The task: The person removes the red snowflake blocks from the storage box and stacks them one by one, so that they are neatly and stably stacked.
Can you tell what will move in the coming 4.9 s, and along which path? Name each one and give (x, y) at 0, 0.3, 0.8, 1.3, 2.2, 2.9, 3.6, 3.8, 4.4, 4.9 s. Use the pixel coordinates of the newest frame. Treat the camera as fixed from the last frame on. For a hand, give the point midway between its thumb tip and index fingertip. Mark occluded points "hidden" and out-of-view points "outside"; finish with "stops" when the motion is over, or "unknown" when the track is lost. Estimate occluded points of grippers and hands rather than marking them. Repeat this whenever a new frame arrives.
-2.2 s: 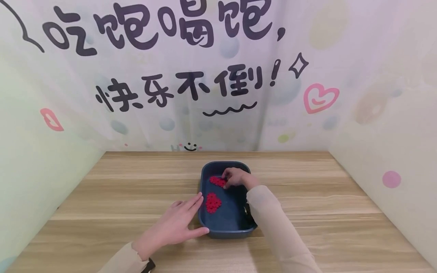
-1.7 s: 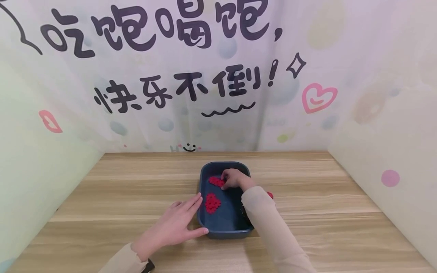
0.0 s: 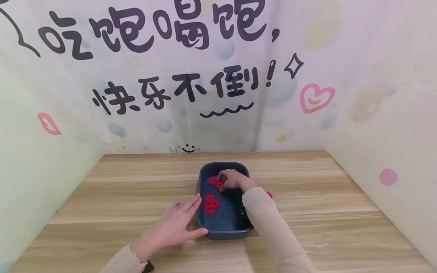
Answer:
red snowflake block: (220, 184) (216, 181) (221, 170) (232, 172) (256, 178) (266, 189) (268, 193) stops
right hand: (218, 185) (214, 182) (219, 173) (230, 174) (254, 179) (264, 190) (267, 196) stops

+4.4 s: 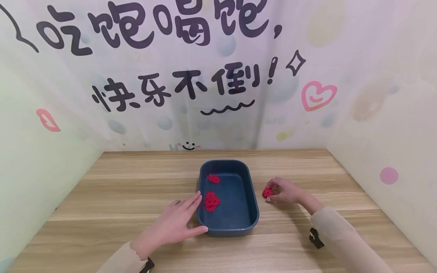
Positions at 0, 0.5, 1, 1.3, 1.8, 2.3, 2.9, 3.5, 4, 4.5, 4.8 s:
right hand: (266, 195) (267, 195) (266, 195) (266, 187) (247, 156) (217, 161) (215, 176) (213, 180) (214, 181) stops

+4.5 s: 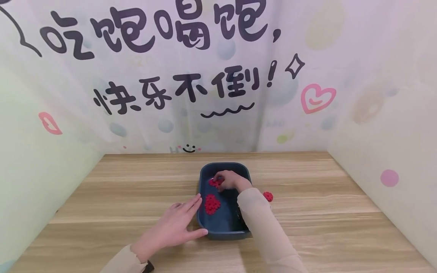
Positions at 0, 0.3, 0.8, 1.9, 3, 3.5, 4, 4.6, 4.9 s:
red snowflake block: (218, 184) (218, 184) (218, 182) (234, 164) (260, 177) (268, 190) (268, 193) stops
right hand: (215, 185) (216, 186) (216, 183) (232, 167) (258, 179) (265, 191) (266, 196) stops

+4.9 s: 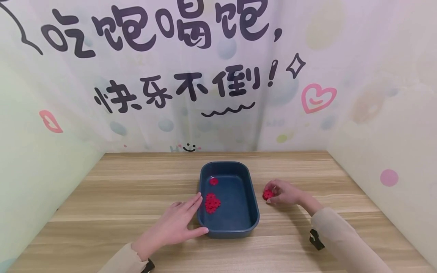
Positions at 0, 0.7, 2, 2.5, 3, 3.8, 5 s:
right hand: (266, 197) (266, 197) (258, 164) (229, 156) (209, 164) (213, 177) (211, 182)

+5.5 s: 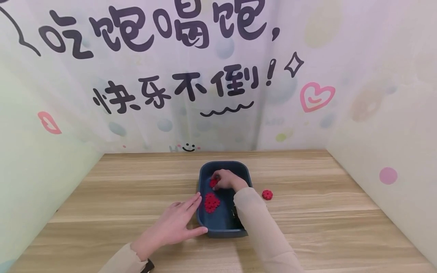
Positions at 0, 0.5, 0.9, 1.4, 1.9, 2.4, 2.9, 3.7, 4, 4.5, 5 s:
red snowflake block: (214, 183) (218, 175) (221, 166) (228, 163) (236, 169) (242, 176) (257, 180) (269, 189) stops
right hand: (211, 183) (216, 176) (219, 168) (226, 166) (234, 171) (240, 178) (255, 181) (267, 191) (267, 193) stops

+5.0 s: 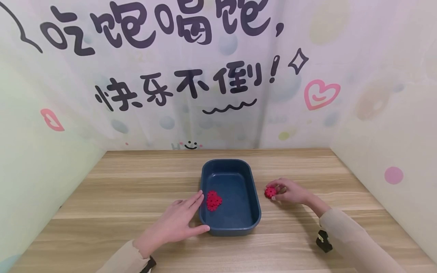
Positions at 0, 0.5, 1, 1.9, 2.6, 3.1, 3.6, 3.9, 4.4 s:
right hand: (269, 193) (269, 193) (269, 193) (268, 194) (270, 185) (258, 162) (235, 152) (223, 158) (214, 177)

